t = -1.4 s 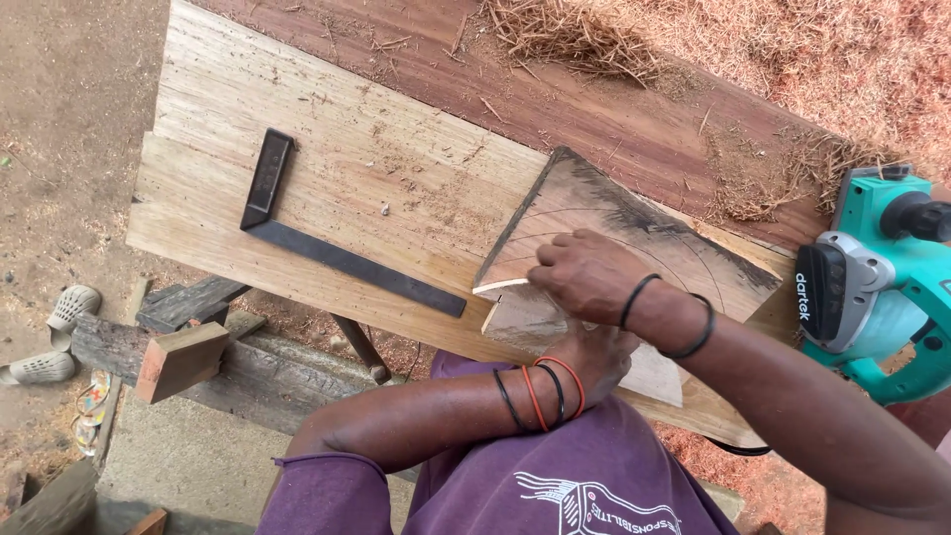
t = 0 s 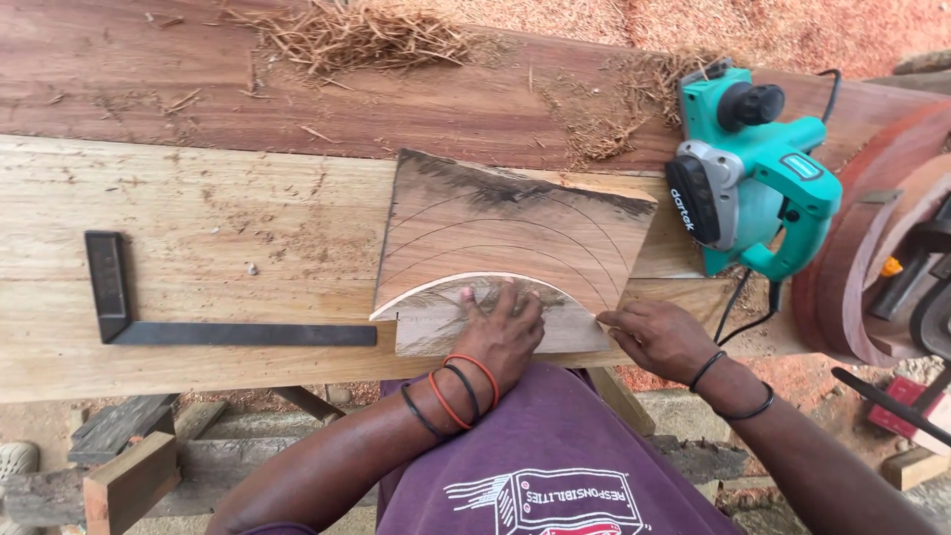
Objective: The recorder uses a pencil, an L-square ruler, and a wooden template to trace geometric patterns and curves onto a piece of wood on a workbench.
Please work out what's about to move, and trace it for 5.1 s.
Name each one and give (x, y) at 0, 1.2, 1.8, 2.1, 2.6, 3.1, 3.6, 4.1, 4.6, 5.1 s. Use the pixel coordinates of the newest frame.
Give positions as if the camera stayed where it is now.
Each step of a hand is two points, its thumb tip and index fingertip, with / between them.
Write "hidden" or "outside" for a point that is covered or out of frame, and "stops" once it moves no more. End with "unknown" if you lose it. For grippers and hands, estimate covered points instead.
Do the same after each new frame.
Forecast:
curved pale wooden template: (493, 314) (475, 320) (464, 321) (490, 313) (492, 314) (472, 314) (496, 310) (513, 305) (493, 304) (484, 303)
left hand: (524, 343)/(540, 316) (531, 326)/(525, 321) (521, 333)/(524, 323) (524, 341)/(531, 315) (519, 346)/(535, 313) (517, 328)/(525, 311) (521, 330)/(532, 311) (516, 338)/(544, 307) (511, 339)/(535, 306) (510, 327)/(528, 304)
right hand: (615, 336)/(600, 317) (446, 287)/(448, 283) (405, 297)/(399, 298) (507, 281)/(495, 269) (622, 345)/(612, 330) (443, 289)/(430, 277) (458, 275)/(464, 273) (629, 338)/(622, 334) (477, 269)/(469, 259) (413, 269)/(417, 274)

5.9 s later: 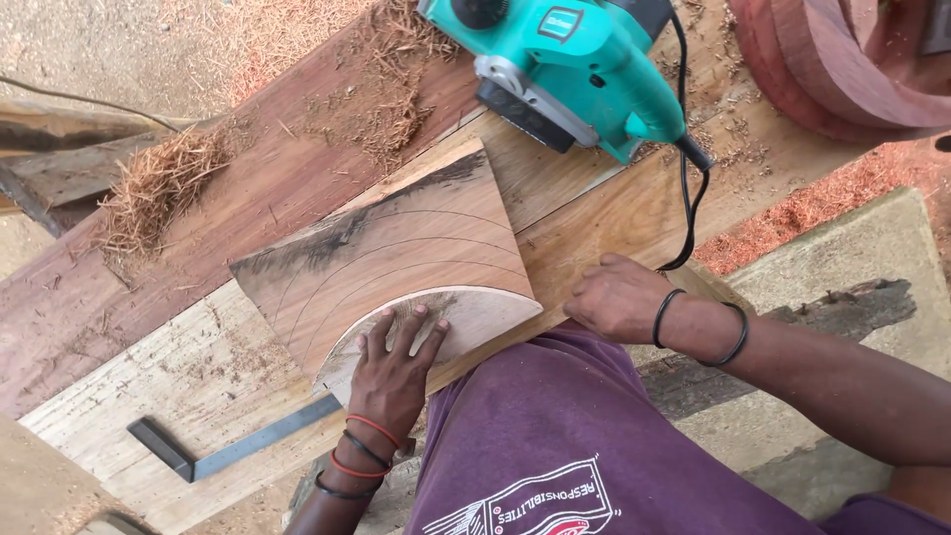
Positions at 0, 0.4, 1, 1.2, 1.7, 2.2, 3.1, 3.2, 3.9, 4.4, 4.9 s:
curved pale wooden template: (426, 330) (424, 331) (420, 360) (401, 412) (395, 426) (393, 430) (388, 438) (388, 439) (386, 446) (420, 386) (423, 349)
short yellow pencil: hidden (526, 295) (586, 299) (600, 293) (563, 292) (533, 284) (424, 292) (425, 293) (453, 337) (564, 352) (561, 333)
left hand: (418, 363)/(444, 323) (419, 359)/(444, 321) (435, 388)/(396, 316) (418, 450)/(366, 377) (424, 458)/(353, 397) (420, 464)/(363, 398) (425, 464)/(361, 406) (423, 466)/(362, 407) (418, 478)/(361, 414) (447, 429)/(404, 363) (444, 381)/(409, 319)
right hand: (574, 319)/(588, 317) (543, 304)/(535, 295) (597, 290)/(607, 300) (573, 321)/(594, 308) (541, 315)/(564, 286) (530, 302)/(515, 252) (447, 287)/(422, 272) (446, 287)/(423, 272) (455, 341)/(437, 319) (539, 369)/(564, 355) (536, 329)/(561, 328)

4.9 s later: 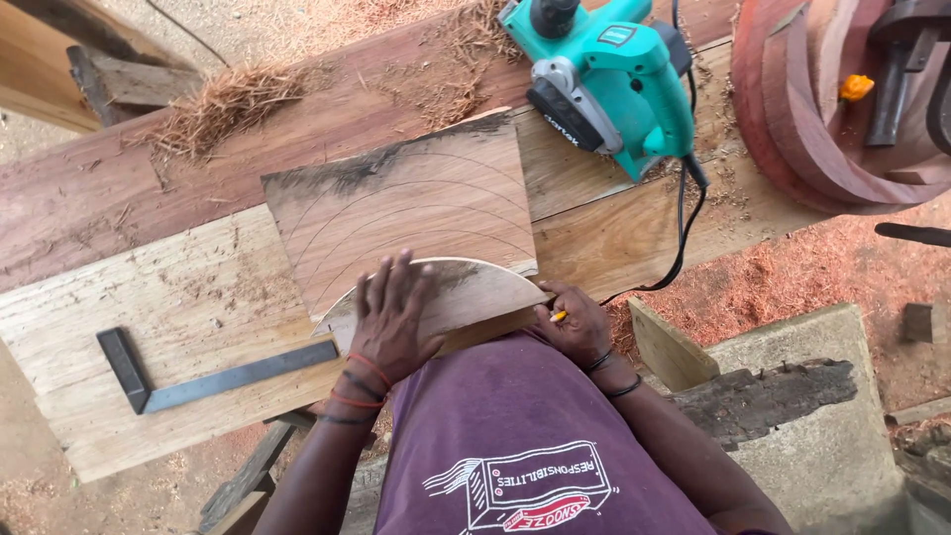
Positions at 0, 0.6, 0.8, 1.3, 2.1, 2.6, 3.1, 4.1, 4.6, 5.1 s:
curved pale wooden template: (435, 302) (433, 297) (438, 291) (434, 292) (429, 293) (432, 295) (432, 295) (438, 302) (441, 314) (434, 323)
short yellow pencil: (559, 315) (561, 305) (565, 305) (561, 313) (556, 317) (557, 316) (558, 315) (575, 309) (587, 311) (579, 317)
left hand: (447, 338)/(432, 267) (378, 351)/(312, 312) (379, 348)/(317, 310) (372, 348)/(318, 307) (365, 348)/(315, 302) (369, 351)/(312, 305) (370, 351)/(318, 308) (380, 359)/(320, 327) (383, 373)/(320, 341) (377, 381)/(318, 349)
right hand: (537, 308)/(559, 311) (537, 302)/(560, 304) (539, 299)/(563, 303) (533, 302)/(560, 309) (527, 304)/(555, 307) (529, 305)/(556, 305) (530, 304)/(557, 305) (548, 305)/(570, 306) (558, 312)/(581, 309) (553, 318)/(574, 315)

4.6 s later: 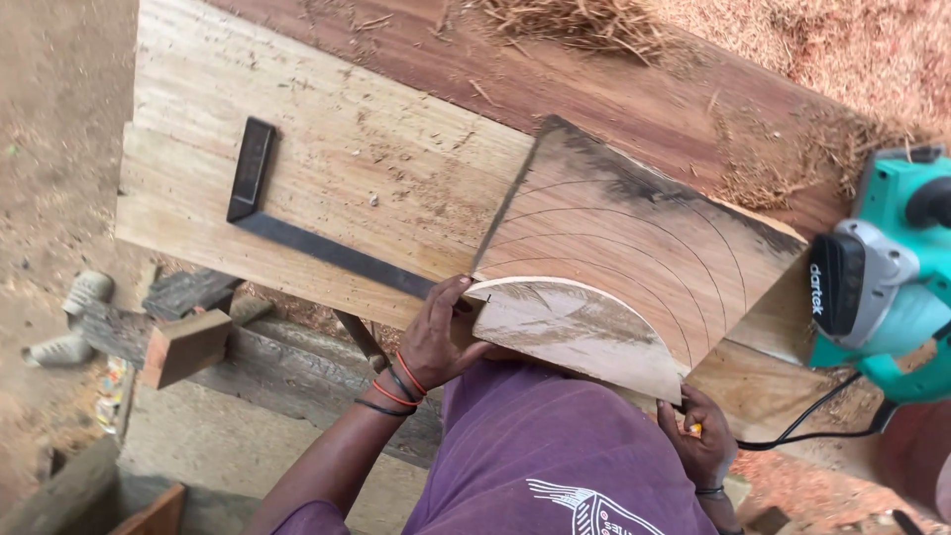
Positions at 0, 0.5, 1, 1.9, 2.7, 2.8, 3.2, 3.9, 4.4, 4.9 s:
curved pale wooden template: (575, 330) (564, 334) (568, 335) (571, 336) (567, 341) (568, 342) (573, 332) (596, 334) (603, 335) (607, 337)
short yellow pencil: (694, 429) (685, 429) (687, 432) (690, 434) (686, 436) (687, 439) (687, 430) (664, 422) (670, 426) (675, 433)
left hand: (489, 343)/(462, 274) (485, 350)/(459, 284) (487, 350)/(462, 287) (596, 396)/(605, 373) (594, 387)/(593, 363) (593, 387)/(592, 364) (589, 366)/(615, 347) (578, 369)/(606, 340) (573, 369)/(606, 339) (567, 364)/(604, 338)

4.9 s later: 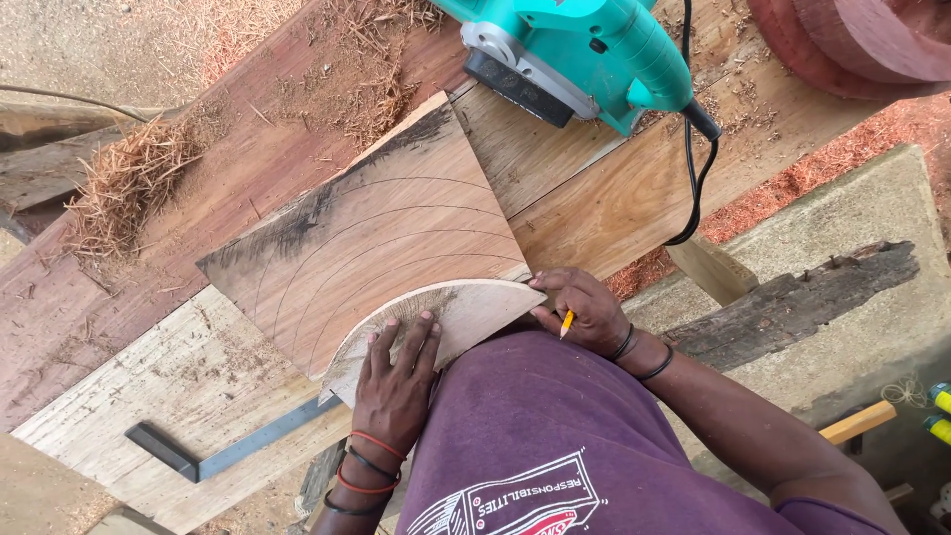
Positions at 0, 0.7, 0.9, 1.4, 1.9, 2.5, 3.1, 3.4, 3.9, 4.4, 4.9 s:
short yellow pencil: (566, 322) (565, 319) (564, 318) (563, 315) (560, 314) (568, 308) (576, 306) (562, 223) hidden hidden hidden
left hand: (433, 370)/(435, 325) (434, 371)/(436, 326) (436, 369)/(437, 324) (439, 367)/(438, 323) (432, 364)/(434, 321) (443, 357)/(448, 323) (454, 363)/(455, 328) (450, 366)/(445, 328) (469, 341)/(473, 324) (455, 355)/(452, 321) (459, 357)/(454, 325)
right hand: (533, 317)/(565, 312) (533, 315)/(562, 309) (534, 313)/(561, 308) (533, 310)/(563, 309) (532, 308)/(560, 306) (541, 310)/(563, 304) (550, 314)/(571, 305) (563, 236)/(569, 243) (323, 379)/(316, 378) (332, 371)/(329, 365) (337, 369)/(329, 358)

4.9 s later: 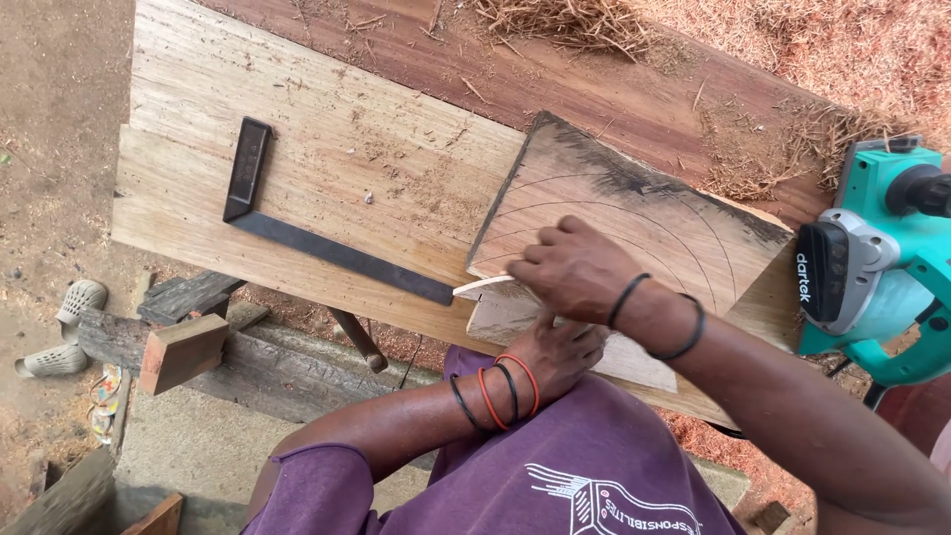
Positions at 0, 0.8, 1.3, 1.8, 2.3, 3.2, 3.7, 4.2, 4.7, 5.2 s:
curved pale wooden template: (562, 327) (569, 322) (580, 323) (537, 321) (559, 321) (588, 322) (559, 317) (588, 316) (586, 312) (598, 320)
short yellow pencil: hidden (663, 329) (717, 352) hidden hidden (687, 339) (671, 323) (655, 306) (662, 311) (682, 335)
left hand: (582, 366)/(599, 342) (581, 365)/(605, 339) (580, 364)/(609, 337) (573, 353)/(590, 333) (576, 358)/(597, 334) (582, 358)/(612, 331) (579, 347)/(597, 327) (582, 355)/(614, 327) (579, 346)/(609, 322) (577, 346)/(612, 322)
right hand: (535, 290)/(531, 273) (682, 353)/(671, 333) (731, 368)/(727, 357) (505, 277)/(497, 273) (544, 277)/(534, 262) (695, 356)/(688, 341) (513, 270)/(499, 267) (673, 321)/(660, 306) (675, 332)/(665, 313) (695, 353)/(683, 335)

